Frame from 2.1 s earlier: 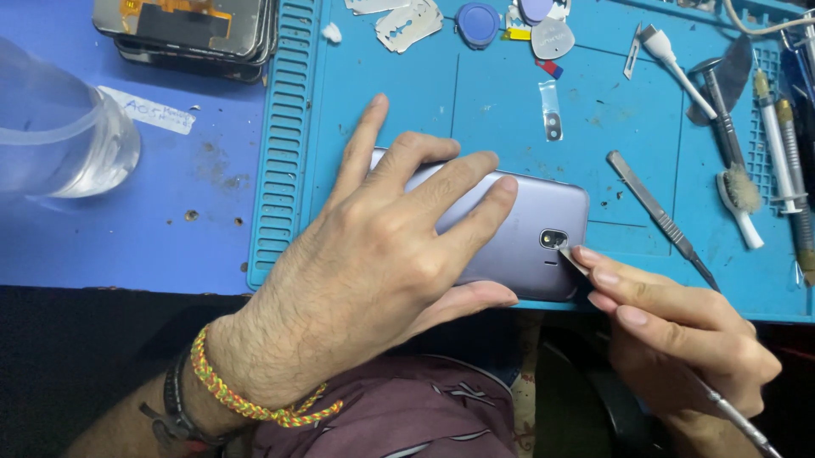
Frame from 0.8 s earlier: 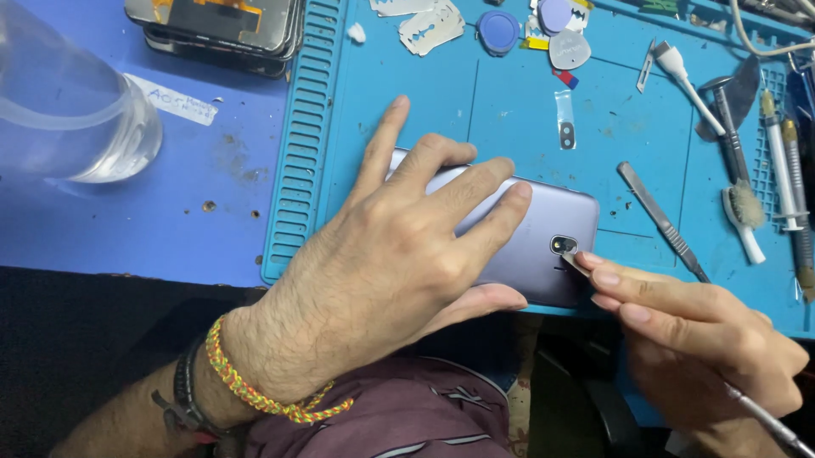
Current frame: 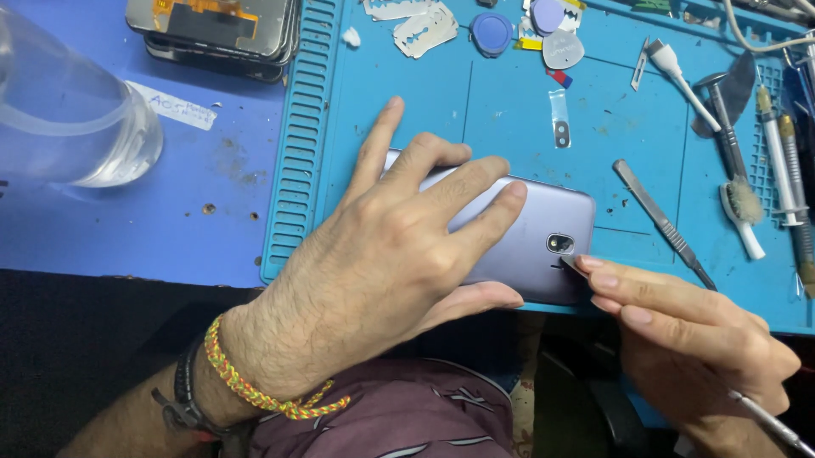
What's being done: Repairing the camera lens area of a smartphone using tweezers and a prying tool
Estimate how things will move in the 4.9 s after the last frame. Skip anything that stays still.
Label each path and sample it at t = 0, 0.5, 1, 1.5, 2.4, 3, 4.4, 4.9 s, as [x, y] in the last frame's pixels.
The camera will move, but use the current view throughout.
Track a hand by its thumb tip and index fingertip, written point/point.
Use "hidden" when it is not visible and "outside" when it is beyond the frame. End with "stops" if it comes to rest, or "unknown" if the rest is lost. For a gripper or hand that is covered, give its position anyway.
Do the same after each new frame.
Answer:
thin metal prying tool: [688, 360] [671, 355] [724, 323] [685, 344] [691, 359] [647, 362] [690, 364] [713, 348]
right hand: [646, 348]/[628, 323] [609, 341]/[613, 316] [668, 253]/[641, 270] [671, 342]/[626, 315] [631, 318]/[632, 321] [608, 324]/[609, 315] [651, 316]/[635, 317] [627, 276]/[640, 329]

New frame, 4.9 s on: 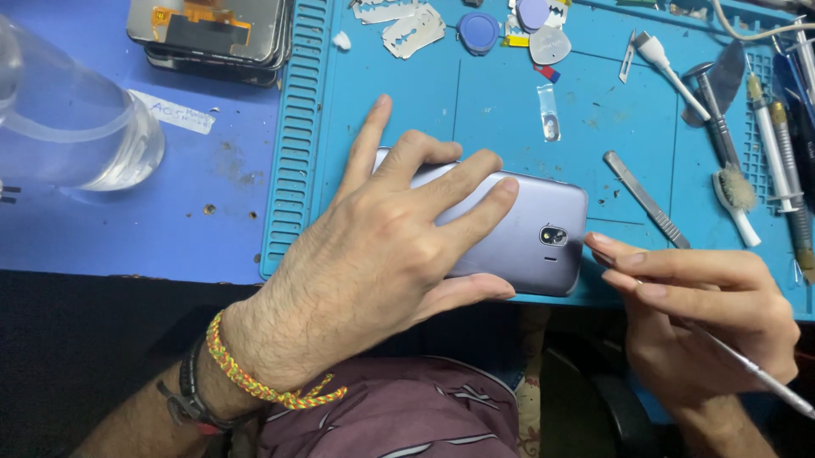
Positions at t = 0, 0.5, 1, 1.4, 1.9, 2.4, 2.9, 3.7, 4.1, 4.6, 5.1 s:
thin metal prying tool: [703, 333] [739, 267] [710, 237] [704, 240] [728, 243] [696, 263] [693, 278] [704, 301] [691, 308] [689, 326] [727, 322]
right hand: [618, 265]/[632, 317] [696, 245]/[738, 247] [652, 221]/[692, 222] [639, 231]/[688, 227] [680, 230]/[698, 236] [629, 244]/[665, 256] [623, 229]/[615, 256] [637, 260]/[695, 277] [625, 269]/[695, 293] [603, 274]/[642, 324] [655, 265]/[669, 303]

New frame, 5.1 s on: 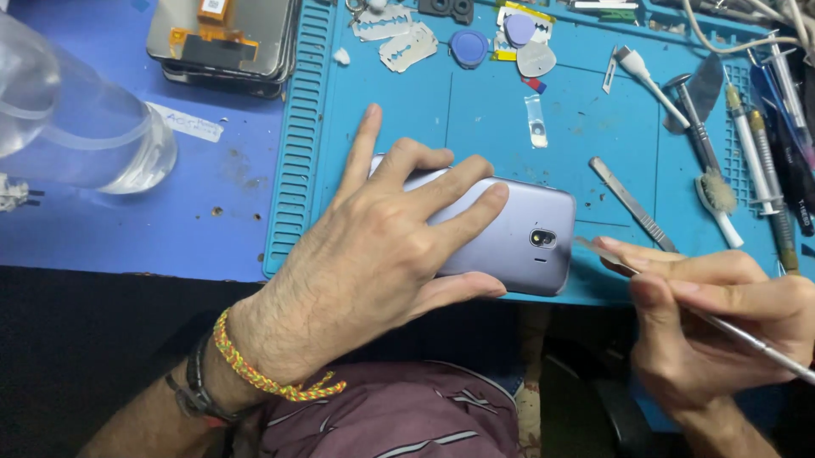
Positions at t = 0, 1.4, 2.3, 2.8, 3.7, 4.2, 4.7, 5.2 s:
lavender smartphone: [478, 229] [476, 227] [474, 224] [476, 228] [501, 217] [484, 222] [477, 221] [470, 220]
thin metal prying tool: [703, 316] [600, 330] [689, 287] [689, 285] [695, 230] [686, 185] stops
white cut-off toothbrush: [717, 206] [717, 206] [717, 206] [717, 206] [717, 206] [715, 192] [635, 234] [594, 303]
left hand: [501, 293]/[498, 192] [500, 296]/[495, 195] [500, 293]/[496, 184] [521, 302]/[513, 191] [525, 284]/[543, 183] [507, 283]/[521, 184] [508, 284]/[511, 181] [505, 285]/[503, 180]
right hand: [635, 263]/[649, 299] [547, 284]/[597, 318] [666, 271]/[677, 275] [686, 282]/[667, 257] [727, 239]/[756, 220] [723, 205]/[739, 171] [675, 230]/[662, 212] [621, 251]/[589, 247]

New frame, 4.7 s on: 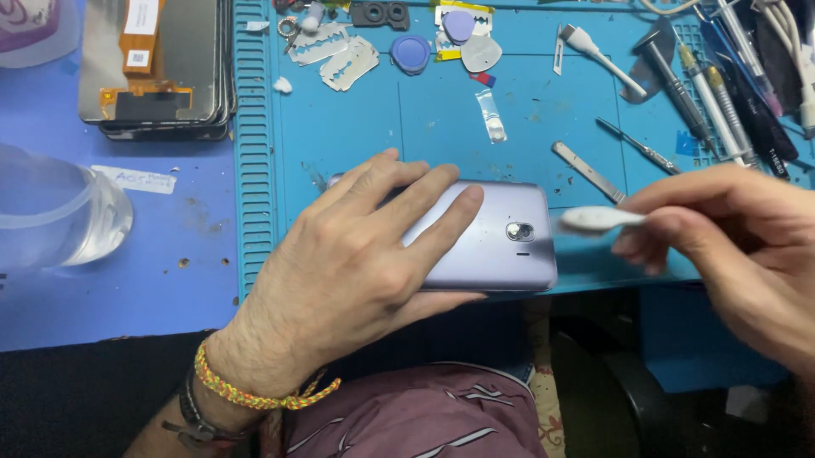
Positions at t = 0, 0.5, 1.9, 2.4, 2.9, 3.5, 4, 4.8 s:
lavender smartphone: [446, 237] [439, 236] [452, 222] [455, 217] [456, 224] [455, 230] [446, 218] [453, 224]
thin metal prying tool: [649, 154] [649, 154] [649, 154] [649, 154] [649, 154] [663, 160] [712, 234] [632, 307]
white cut-off toothbrush: [611, 220] [583, 297] [692, 143] stops
left hand: [488, 294]/[472, 193] [485, 296]/[464, 193] [491, 276]/[464, 191] [499, 254]/[465, 195] [498, 271]/[470, 200] [494, 288]/[477, 201] [495, 271]/[469, 184] [497, 281]/[471, 188]
right hand: [649, 211]/[633, 194] [599, 239]/[568, 239] unknown

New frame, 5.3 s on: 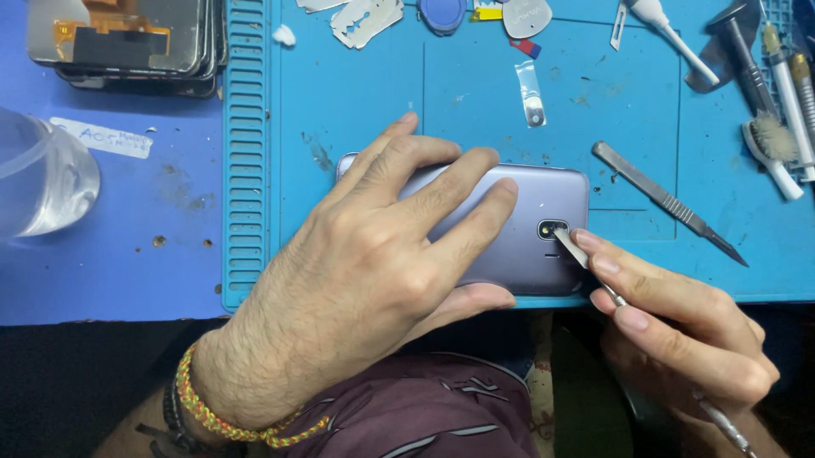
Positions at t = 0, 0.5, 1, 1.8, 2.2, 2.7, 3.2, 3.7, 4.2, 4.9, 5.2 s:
thin metal prying tool: [656, 343] [623, 340] hidden [649, 375] [646, 386] hidden hidden outside [771, 350] [676, 373] [629, 390]
right hand: [600, 346]/[618, 296] [591, 314]/[611, 304] [696, 246]/[740, 266] [598, 322]/[627, 312] [595, 330]/[618, 306] [596, 294]/[591, 270] [649, 269]/[654, 261] [676, 197]/[684, 184] unknown

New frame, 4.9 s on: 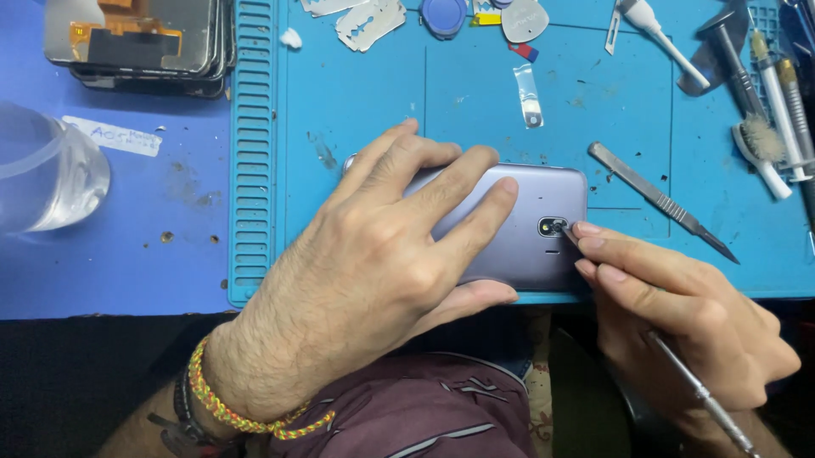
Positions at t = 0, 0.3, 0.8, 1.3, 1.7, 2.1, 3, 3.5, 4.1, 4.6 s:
thin metal prying tool: [658, 343] [630, 348] [624, 349] [640, 350] [623, 353] [619, 349] [612, 354] [642, 356] [622, 345] [717, 345]
left hand: [512, 292]/[504, 186] [510, 294]/[499, 187] [506, 300]/[498, 189] [508, 302]/[493, 191] [504, 306]/[494, 188] [505, 304]/[495, 190] [503, 302]/[490, 187] [504, 300]/[488, 192] stops
right hand: [581, 279]/[597, 271] [582, 279]/[575, 274] [580, 273]/[577, 265] [588, 278]/[582, 276] [587, 305]/[573, 277] [587, 288]/[580, 265] [570, 300]/[562, 272] [581, 295]/[581, 284] [591, 293]/[588, 271] [622, 252]/[651, 277]

